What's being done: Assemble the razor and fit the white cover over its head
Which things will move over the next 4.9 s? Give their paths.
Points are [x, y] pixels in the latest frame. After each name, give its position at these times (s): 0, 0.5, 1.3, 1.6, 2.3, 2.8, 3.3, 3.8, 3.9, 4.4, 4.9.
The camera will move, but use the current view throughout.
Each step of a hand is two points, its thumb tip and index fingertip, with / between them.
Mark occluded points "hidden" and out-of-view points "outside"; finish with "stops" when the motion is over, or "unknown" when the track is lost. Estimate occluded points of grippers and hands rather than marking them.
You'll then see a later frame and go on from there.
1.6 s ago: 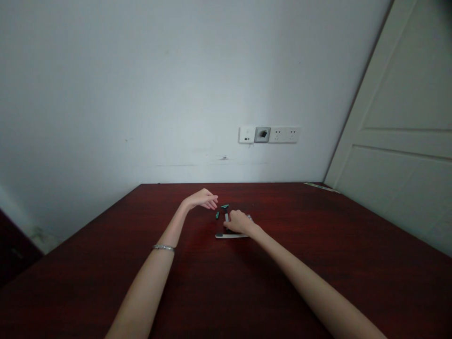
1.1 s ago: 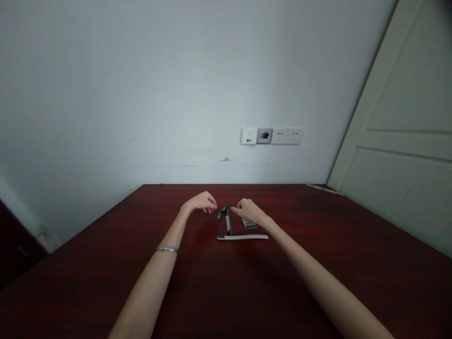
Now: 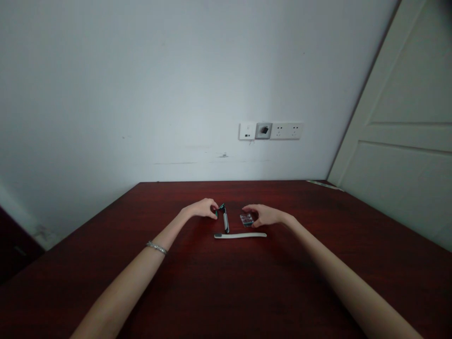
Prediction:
green and black razor blade cartridge: [216, 214] [217, 214] [237, 198] [238, 199] [241, 203] [244, 195] [243, 196] [241, 200] [241, 200] [241, 202] [249, 217]
left hand: [217, 219]/[220, 212] [218, 219]/[219, 212] [236, 205]/[238, 196] [237, 205]/[240, 196] [240, 210]/[244, 199] [240, 201]/[239, 199] [239, 199]/[239, 202] [237, 203]/[237, 205] [236, 203]/[236, 205] [235, 204]/[235, 205] [233, 201]/[232, 202]
right hand: [254, 227]/[242, 210] [252, 226]/[243, 210] [244, 200]/[242, 200] [243, 201]/[241, 199] [242, 202]/[242, 201] [248, 193]/[248, 194] [246, 196]/[247, 196] [247, 203]/[244, 198] [247, 203]/[242, 198] [246, 205]/[242, 202] [254, 217]/[252, 216]

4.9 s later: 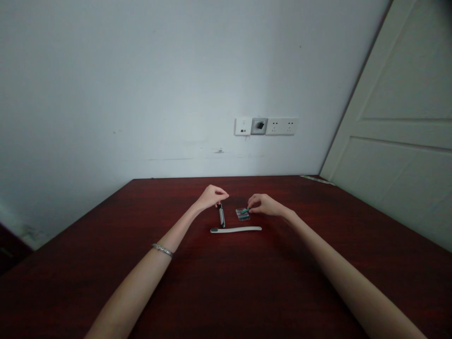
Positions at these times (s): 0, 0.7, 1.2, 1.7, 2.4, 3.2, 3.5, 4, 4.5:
black and silver razor: [222, 214] [222, 214] [222, 214] [222, 214] [222, 214] [222, 214] [220, 213] [234, 194] [295, 198]
left hand: [229, 196]/[228, 198] [229, 196]/[228, 198] [230, 199]/[229, 200] [230, 199]/[230, 200] [215, 196]/[215, 198] [210, 207]/[211, 210] [204, 204]/[205, 207] [215, 210]/[217, 211] [236, 227]/[236, 227]
right hand: [250, 211]/[248, 211] [248, 211]/[247, 210] [247, 212]/[246, 210] [247, 213]/[245, 211] [241, 210]/[238, 211] [224, 212]/[225, 213] [218, 214]/[220, 210] [233, 200]/[236, 205] [295, 204]/[296, 207]

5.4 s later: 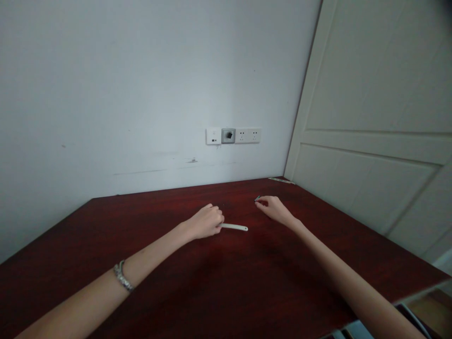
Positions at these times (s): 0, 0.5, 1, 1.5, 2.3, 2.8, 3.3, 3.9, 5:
white toothbrush: [225, 225] [244, 221] [280, 203] [279, 211] [277, 210] stops
clear plastic blade case: [215, 222] [215, 222] [215, 222] [216, 220] [216, 221] [221, 221] [245, 228] [278, 202] [282, 208]
left hand: [220, 227]/[218, 228] [241, 221]/[239, 220] [226, 209]/[223, 204] [217, 228]/[213, 215] [216, 230]/[211, 219] [219, 229]/[217, 220] [242, 239]/[240, 224] [229, 228]/[227, 216] [206, 218]/[204, 210]
right hand: [256, 204]/[255, 204] [253, 228]/[255, 230] [285, 210]/[284, 212] [281, 214]/[280, 217] [281, 212]/[282, 213] [270, 214]/[267, 210] [250, 240]/[245, 225] [281, 208]/[276, 199] [284, 202]/[274, 195]

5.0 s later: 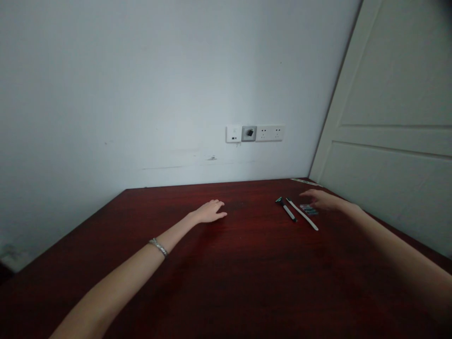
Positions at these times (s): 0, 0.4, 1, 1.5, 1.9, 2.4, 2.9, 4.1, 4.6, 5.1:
black and silver razor: [286, 209] [286, 209] [286, 209] [286, 209] [286, 209] [285, 208] [283, 207] [238, 202] [233, 202] [218, 205]
left hand: [227, 214]/[224, 206] [211, 207]/[207, 204] [209, 211]/[207, 206] [209, 211]/[208, 206] [209, 211]/[208, 206] [210, 210]/[208, 206] [210, 210]/[208, 205] [238, 200]/[237, 200] [234, 196]/[235, 198] [221, 199]/[218, 204]
right hand: [311, 205]/[298, 197] [244, 200]/[237, 197] [229, 212]/[228, 207] [230, 212]/[228, 207] [230, 212]/[228, 206] [272, 204]/[272, 200] [286, 211]/[288, 210] [240, 207]/[239, 204] [233, 208]/[232, 207] [218, 208]/[218, 209]

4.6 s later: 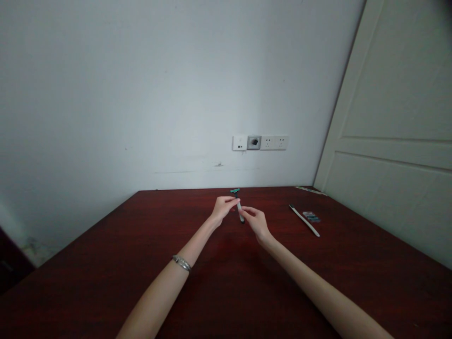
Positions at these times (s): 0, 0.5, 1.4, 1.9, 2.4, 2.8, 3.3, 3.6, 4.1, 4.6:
black and silver razor: [239, 205] [225, 207] [212, 223] stops
white toothbrush: [304, 219] [304, 219] [303, 218] [303, 219] [303, 219] [287, 219] [234, 227] [229, 227] stops
left hand: [240, 200]/[241, 202] [228, 202]/[225, 207] [212, 220]/[209, 226] [215, 220]/[211, 225] [218, 222]/[213, 222] [217, 209]/[210, 219] [215, 214]/[208, 222] [214, 215]/[208, 223] [214, 214]/[209, 223] [207, 203]/[209, 210]
right hand: [239, 210]/[238, 209] [225, 210]/[225, 211] [299, 218]/[306, 221] [304, 222]/[306, 223] [304, 222]/[305, 220] [286, 218]/[288, 222] [235, 230]/[236, 231] [229, 230]/[230, 229] [225, 231]/[228, 231] [268, 215]/[270, 206]

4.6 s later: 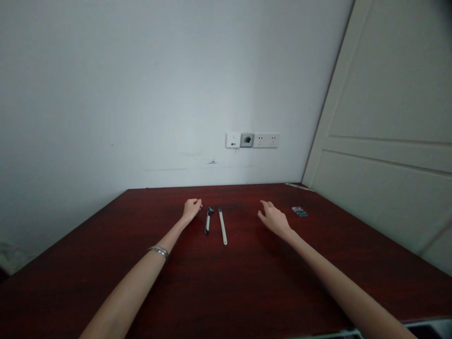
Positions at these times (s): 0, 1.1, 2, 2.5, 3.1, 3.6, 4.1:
clear plastic blade case: [299, 212] [301, 211] [241, 210] [235, 216] stops
right hand: [260, 211]/[262, 202] [298, 212]/[308, 204] [241, 215]/[245, 203] [233, 220]/[238, 210] [233, 214]/[238, 208] [245, 209]/[245, 207] [246, 210]/[245, 208]

